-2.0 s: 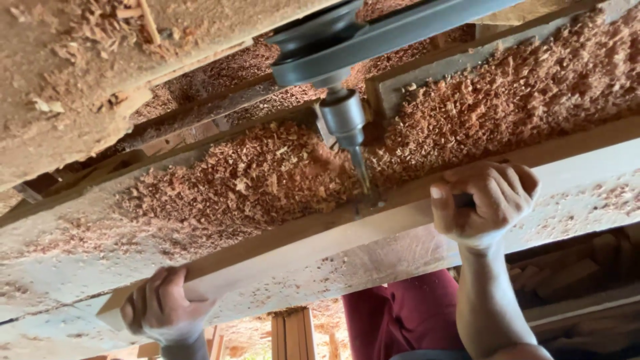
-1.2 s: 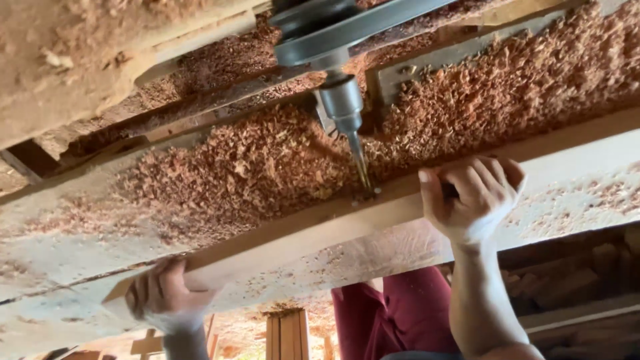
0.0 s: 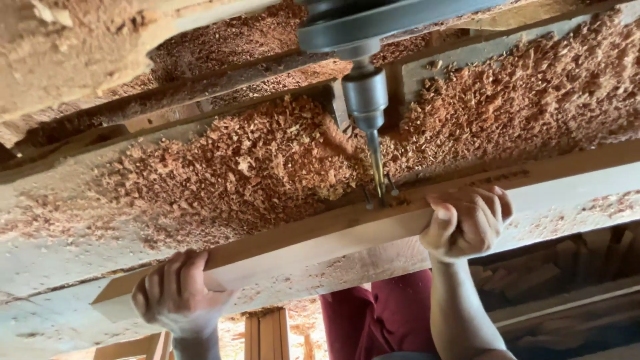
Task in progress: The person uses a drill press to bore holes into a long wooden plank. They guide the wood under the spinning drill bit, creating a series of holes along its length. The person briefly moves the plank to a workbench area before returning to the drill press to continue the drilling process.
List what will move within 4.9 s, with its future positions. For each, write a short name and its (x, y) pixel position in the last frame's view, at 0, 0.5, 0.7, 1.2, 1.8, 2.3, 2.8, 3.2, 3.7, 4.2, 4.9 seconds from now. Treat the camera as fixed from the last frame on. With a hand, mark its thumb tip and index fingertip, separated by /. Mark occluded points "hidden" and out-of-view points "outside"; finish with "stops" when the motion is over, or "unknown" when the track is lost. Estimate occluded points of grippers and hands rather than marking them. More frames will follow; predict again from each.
long wooden plank: (385, 220) (388, 214) (386, 215) (384, 214) (384, 207) (393, 203) (406, 201) (398, 205) (389, 237) (389, 217) (390, 219)
left hand: (243, 267)/(200, 252) (246, 268)/(199, 250) (243, 265)/(200, 249) (237, 269)/(195, 246) (239, 263)/(192, 240) (244, 259)/(191, 239) (247, 267)/(227, 280) (256, 268)/(222, 270) (248, 257)/(246, 256) (252, 237)/(237, 235) (277, 254)/(247, 253)
right hand: (455, 215)/(432, 205) (455, 235)/(435, 207) (452, 238)/(434, 205) (449, 242)/(432, 201) (448, 238)/(432, 194) (461, 227)/(438, 180) (467, 216)/(431, 171) (455, 179)/(461, 146) (449, 216)/(459, 204) (456, 198)/(465, 187) (453, 194)/(460, 182)

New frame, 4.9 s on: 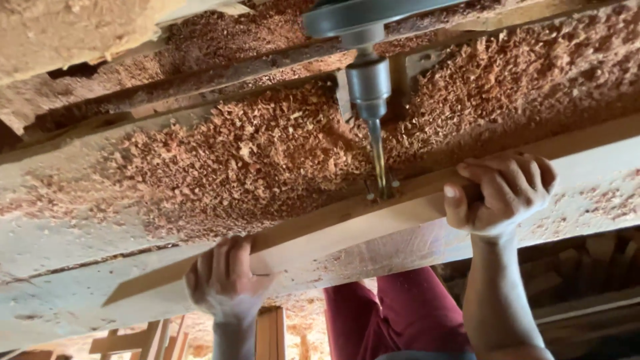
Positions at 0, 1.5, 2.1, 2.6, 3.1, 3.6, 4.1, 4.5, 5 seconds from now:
long wooden plank: (390, 209) (387, 202) (361, 206) (383, 205) (411, 219) (413, 247) (395, 249) (382, 232) (382, 222)
left hand: (277, 242)/(248, 241) (274, 231)/(251, 238) (216, 180)/(223, 183) (231, 212)/(228, 215) (256, 251)/(254, 255) (267, 278)/(275, 283) (255, 282)/(254, 276) (272, 265)/(250, 247) (292, 225)/(285, 225)
right hand: (452, 183)/(460, 173) (458, 172)/(466, 158) (456, 200)/(457, 187) (453, 180)/(457, 176) (457, 197)/(464, 191) (321, 311)/(321, 276) (415, 251)/(418, 225) (429, 222)/(429, 205) (438, 210)/(427, 201)

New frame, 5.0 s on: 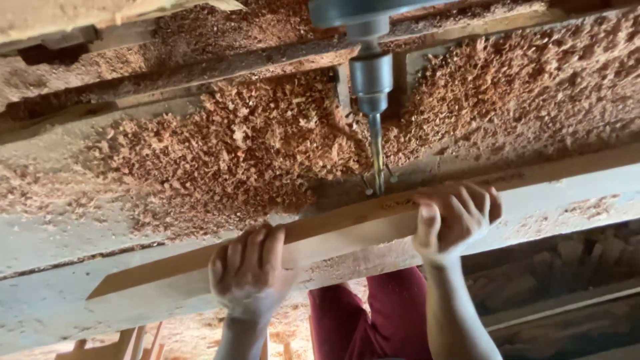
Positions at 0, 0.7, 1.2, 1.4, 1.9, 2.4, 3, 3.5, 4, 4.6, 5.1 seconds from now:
long wooden plank: (375, 222) (366, 212) (381, 204) (385, 202) (390, 201) (391, 197) (395, 192) (395, 217) (381, 215) (378, 211) (372, 210)
left hand: (283, 225)/(276, 225) (270, 216)/(273, 215) (276, 211)/(275, 213) (272, 214)/(274, 214) (268, 211)/(275, 213) (282, 207)/(271, 209) (274, 201)/(269, 202) (271, 230)/(271, 237) (277, 228)/(270, 229) (286, 224)/(269, 227) (265, 214)/(261, 209)
right hand: (431, 211)/(418, 202) (429, 208)/(419, 198) (436, 211)/(423, 193) (440, 219)/(427, 192) (441, 221)/(429, 192) (441, 218)/(430, 186) (438, 197)/(429, 170) (453, 192)/(466, 180) (451, 197)/(458, 185) (452, 194)/(459, 173) (450, 202)/(460, 179)

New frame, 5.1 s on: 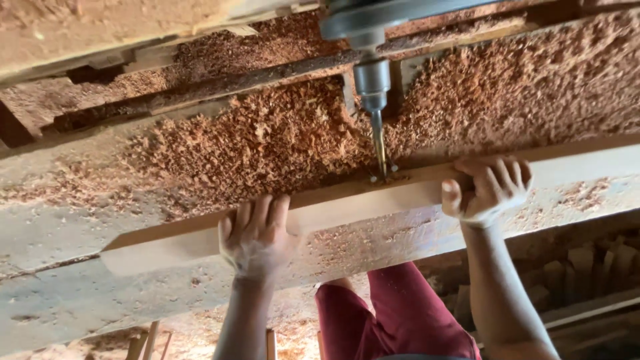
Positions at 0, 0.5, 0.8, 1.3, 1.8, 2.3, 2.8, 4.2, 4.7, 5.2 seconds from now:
long wooden plank: (380, 196) (375, 188) (388, 195) (381, 191) (373, 188) (377, 189) (387, 181) (390, 231) (388, 207) (384, 194)
left hand: (283, 205)/(281, 200) (275, 196)/(271, 201) (289, 229)/(287, 228) (302, 204)/(290, 211) (275, 180)/(281, 185) (284, 200)/(284, 199) (281, 225)/(263, 214) (306, 242)/(304, 237) (302, 214)/(304, 213) (305, 200)/(302, 198)
right hand: (449, 183)/(457, 167) (450, 182)/(456, 165) (443, 169)/(454, 156) (456, 173)/(460, 156) (454, 180)/(461, 165) (454, 163)/(461, 157) (434, 152)/(438, 147) (441, 212)/(447, 200) (444, 194)/(444, 180) (450, 183)/(446, 170)

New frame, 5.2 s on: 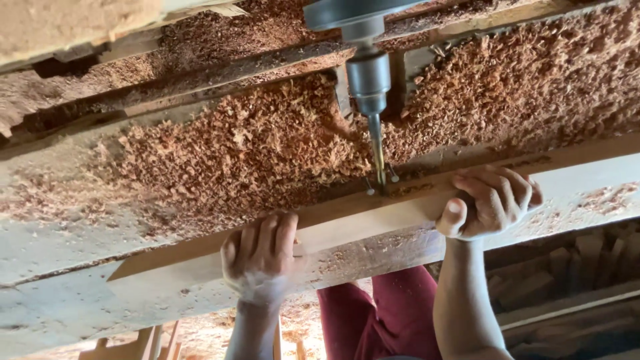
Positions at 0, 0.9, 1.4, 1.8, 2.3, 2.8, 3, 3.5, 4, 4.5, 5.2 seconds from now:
long wooden plank: (380, 211) (389, 204) (398, 201) (399, 199) (400, 192) (397, 207) (391, 215) (384, 210) (375, 215) (373, 211) (393, 213)
left hand: (292, 215)/(289, 213) (294, 215)/(289, 212) (289, 215)/(289, 211) (283, 215)/(289, 209) (281, 201)/(280, 198) (281, 219)/(289, 212) (285, 228)/(289, 228) (304, 223)/(288, 231) (309, 218)/(283, 232) (290, 222)/(277, 218) (301, 244)/(293, 245)
right hand: (456, 204)/(452, 183) (460, 208)/(454, 177) (464, 207)/(455, 176) (463, 207)/(456, 173) (459, 184)/(460, 162) (424, 225)/(466, 174) (424, 228)/(458, 185) (422, 221)/(454, 172) (420, 213)/(453, 174) (433, 191)/(448, 182) (435, 192)/(448, 173)

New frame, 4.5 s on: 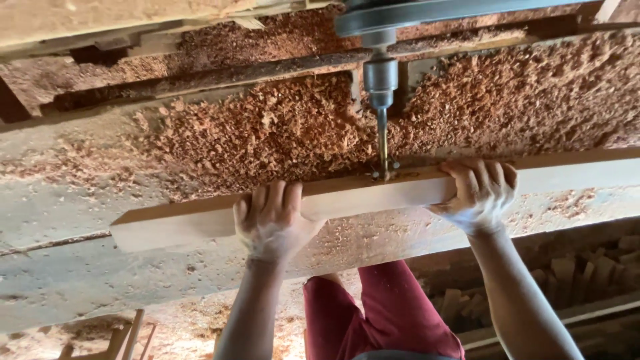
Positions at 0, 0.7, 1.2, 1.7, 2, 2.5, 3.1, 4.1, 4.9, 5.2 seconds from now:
long wooden plank: (380, 192) (397, 195) (389, 193) (392, 190) (396, 183) (403, 185) (420, 172) (405, 185) stops
left hand: (304, 201)/(295, 194) (314, 220)/(308, 217) (308, 207)/(304, 200) (312, 193)/(305, 186) (306, 191)/(305, 182) (310, 208)/(306, 199) (342, 194)/(334, 181) (331, 203)/(338, 193) (329, 192)/(333, 187) (338, 204)/(340, 198)
right hand: (432, 178)/(445, 170) (433, 181)/(445, 163) (436, 173)/(450, 167) (446, 169)/(456, 167) (445, 165)/(459, 156) (450, 162)/(454, 154) (444, 165)/(462, 145) (442, 166)/(449, 158) (426, 176)/(447, 161) (435, 172)/(446, 155)

